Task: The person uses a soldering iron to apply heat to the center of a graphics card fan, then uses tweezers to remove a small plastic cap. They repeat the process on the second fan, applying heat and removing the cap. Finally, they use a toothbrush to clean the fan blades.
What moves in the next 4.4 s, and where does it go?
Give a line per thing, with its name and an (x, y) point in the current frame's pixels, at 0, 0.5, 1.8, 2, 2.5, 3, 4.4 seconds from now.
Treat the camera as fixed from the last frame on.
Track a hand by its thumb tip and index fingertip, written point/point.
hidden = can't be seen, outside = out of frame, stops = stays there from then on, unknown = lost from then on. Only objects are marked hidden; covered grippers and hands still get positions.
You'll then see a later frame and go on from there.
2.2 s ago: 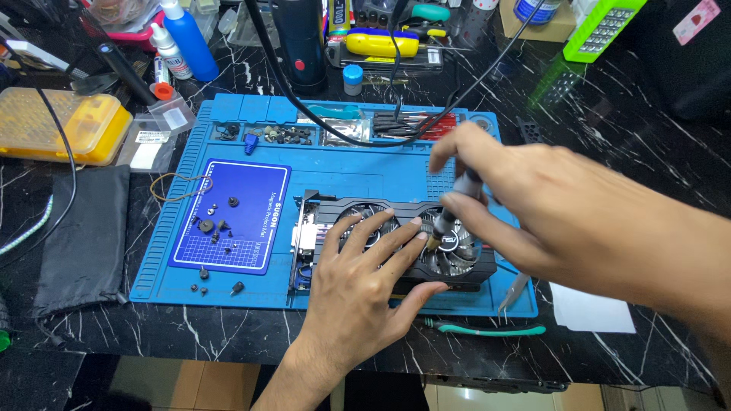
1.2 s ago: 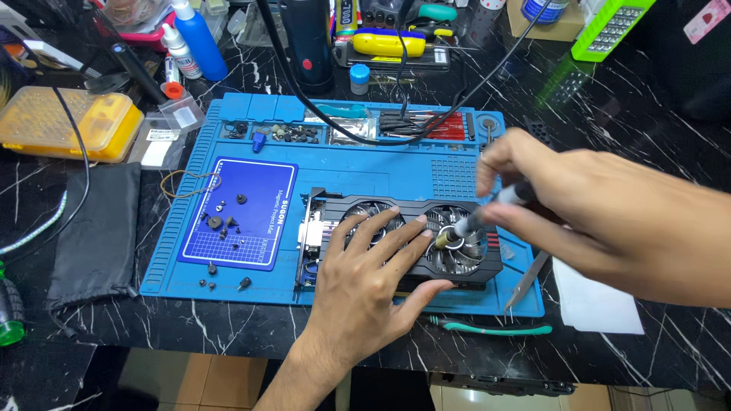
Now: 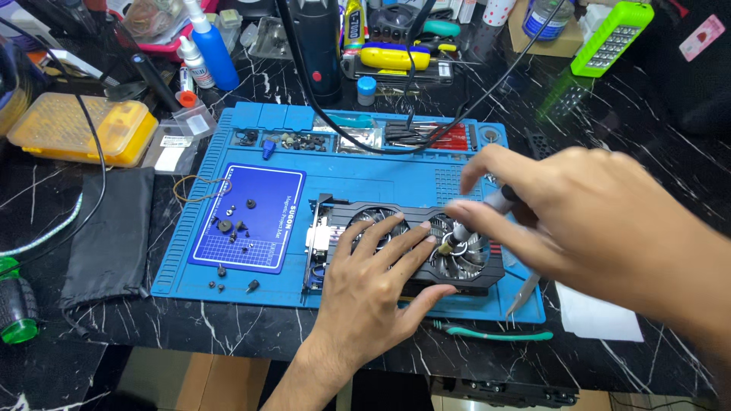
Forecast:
grey and black precision screwdriver: (489, 210) (487, 212) (487, 220) (494, 219) (484, 224) (487, 213) (481, 220)
right hand: (456, 216)/(472, 184) (482, 227)/(482, 199) (489, 234)/(477, 210) (474, 236)/(490, 200) (508, 259)/(471, 211) (461, 219)/(499, 193) (494, 251)/(467, 205)

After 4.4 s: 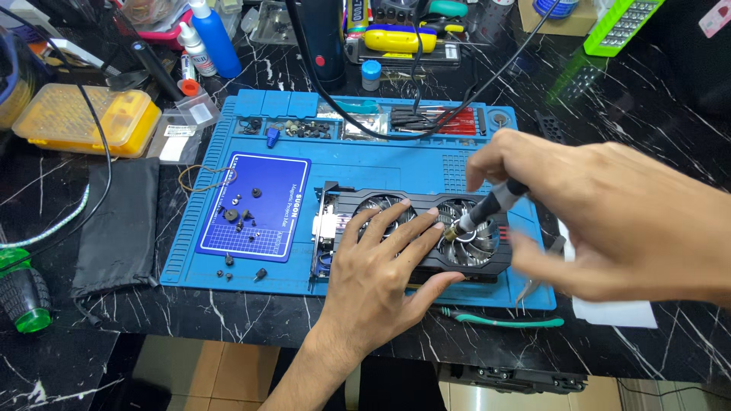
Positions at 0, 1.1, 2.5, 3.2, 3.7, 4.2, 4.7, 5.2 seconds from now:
grey and black precision screwdriver: (491, 204) (497, 210) (498, 206) (545, 202) (578, 248) (649, 248) (662, 243) (532, 263)
metal tweezers: (537, 280) (537, 280) (537, 280) (537, 280) (537, 280) (537, 280) (595, 269) (381, 238)
left hand: (461, 273)/(440, 227) (462, 276)/(441, 230) (463, 276)/(442, 228) (463, 278)/(439, 222) (476, 277)/(423, 211) (542, 326)/(542, 305) (557, 309)/(553, 272) (373, 239)/(374, 239)
right hand: (504, 236)/(476, 190) (492, 208)/(484, 177) (498, 227)/(487, 194) (534, 212)/(552, 189) (586, 246)/(592, 232) (687, 247)/(690, 253) (697, 261)/(717, 277) (543, 280)/(544, 257)

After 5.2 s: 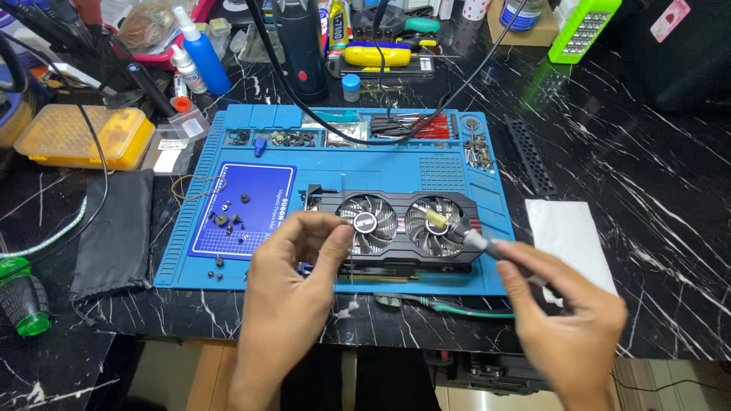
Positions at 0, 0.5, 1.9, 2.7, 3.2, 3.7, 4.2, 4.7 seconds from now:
grey and black precision screwdriver: (493, 248) (464, 264) (485, 206) (466, 219) (460, 214) stops
metal tweezers: (346, 223) (341, 224) (380, 216) (401, 218) (399, 219) (414, 222) (412, 237) (414, 238)
left hand: (348, 231)/(349, 233) (356, 242)/(355, 242) (403, 229)/(404, 219) (408, 236)/(409, 226) (405, 237)/(408, 226) (409, 242)/(416, 237) (393, 246)/(420, 241) (394, 245)/(421, 239)
right hand: (504, 263)/(504, 242) (470, 281)/(473, 273) (496, 203)/(481, 202) (445, 240)/(459, 220) (442, 236)/(452, 215) stops

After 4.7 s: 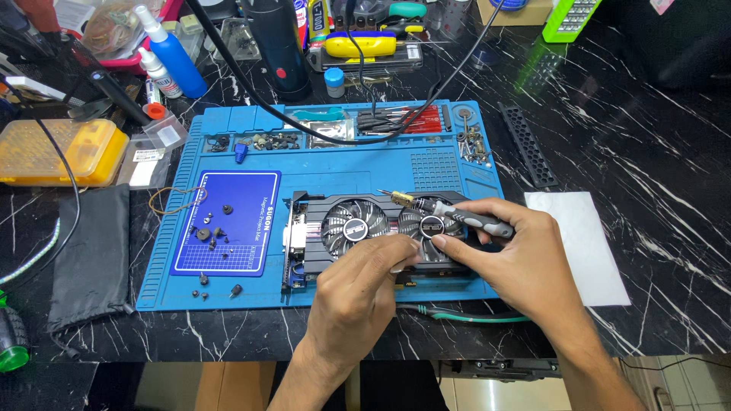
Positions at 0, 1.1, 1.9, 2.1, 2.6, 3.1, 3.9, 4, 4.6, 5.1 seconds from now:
grey and black precision screwdriver: (455, 213) (452, 216) (451, 215) (450, 215) (450, 215) (471, 205) (483, 200) (482, 198) (500, 200) (531, 220)
metal tweezers: (400, 265) (413, 250) (397, 242) (402, 246) (406, 249) (391, 263) (391, 268) (390, 268) (386, 270) (325, 265)
left hand: (385, 255)/(414, 248) (417, 250)/(424, 240) (406, 244)/(412, 235) (410, 244)/(417, 236) (413, 247)/(420, 237) (410, 252)/(409, 249) (412, 255)/(409, 252) (412, 255)/(409, 252) (410, 256)/(407, 251) (355, 259)/(359, 242)
right hand: (436, 240)/(448, 216) (437, 240)/(444, 215) (436, 241)/(447, 216) (436, 241)/(447, 215) (437, 241)/(443, 216) (470, 218)/(487, 196) (476, 194)/(483, 186) (471, 193)/(482, 186) (491, 192)/(499, 188) (563, 203)/(554, 205)

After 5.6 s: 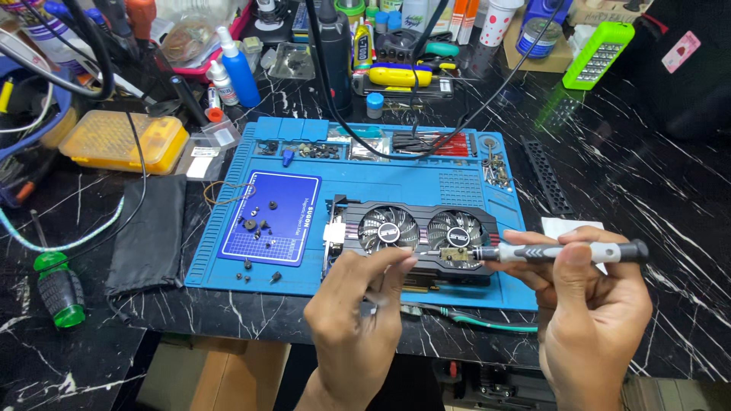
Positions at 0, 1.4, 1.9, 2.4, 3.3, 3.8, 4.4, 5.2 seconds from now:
metal tweezers: (372, 290) (513, 315) (563, 278) (502, 217) (564, 258) (580, 276) stops
green toothbrush: (471, 322) (471, 322) (471, 322) (471, 322) (471, 322) (491, 323) (537, 203) (520, 158)
left hand: (412, 263)/(404, 251) (513, 328)/(502, 251) (463, 299)/(454, 232) (457, 252)/(453, 211) (448, 285)/(458, 245) (428, 276)/(435, 233) (459, 254)/(460, 223) (469, 262)/(453, 221)
right hand: (578, 243)/(563, 241) (542, 317)/(508, 287) (570, 236)/(566, 269) (471, 235)/(465, 221) (554, 262)/(551, 236) (456, 323)/(468, 308) (517, 215)/(521, 201) (510, 189)/(509, 179)

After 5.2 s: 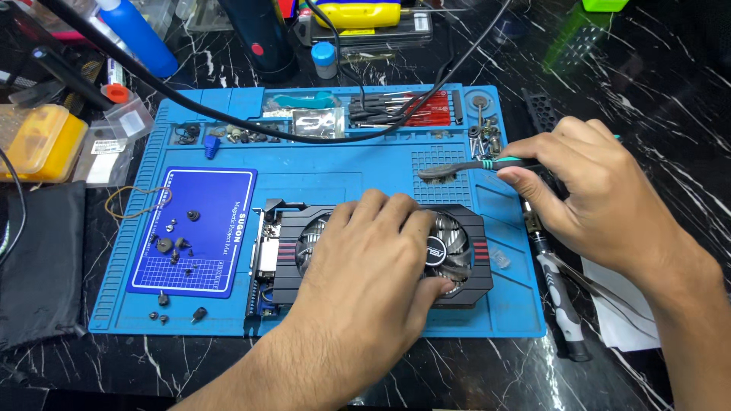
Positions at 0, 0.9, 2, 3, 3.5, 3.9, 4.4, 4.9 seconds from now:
green toothbrush: (514, 162) (527, 168) (492, 210) (478, 196) (484, 209) (488, 211) (502, 204) (503, 199)
left hand: (449, 285)/(427, 229) (431, 274)/(431, 210) (414, 240)/(439, 212) stops
right hand: (506, 178)/(505, 161) (519, 181)/(508, 165) (493, 222)/(492, 219) (476, 208)/(461, 194) (477, 229)/(468, 209) (482, 229)/(478, 212) (501, 219)/(497, 201) (502, 210)/(501, 194)

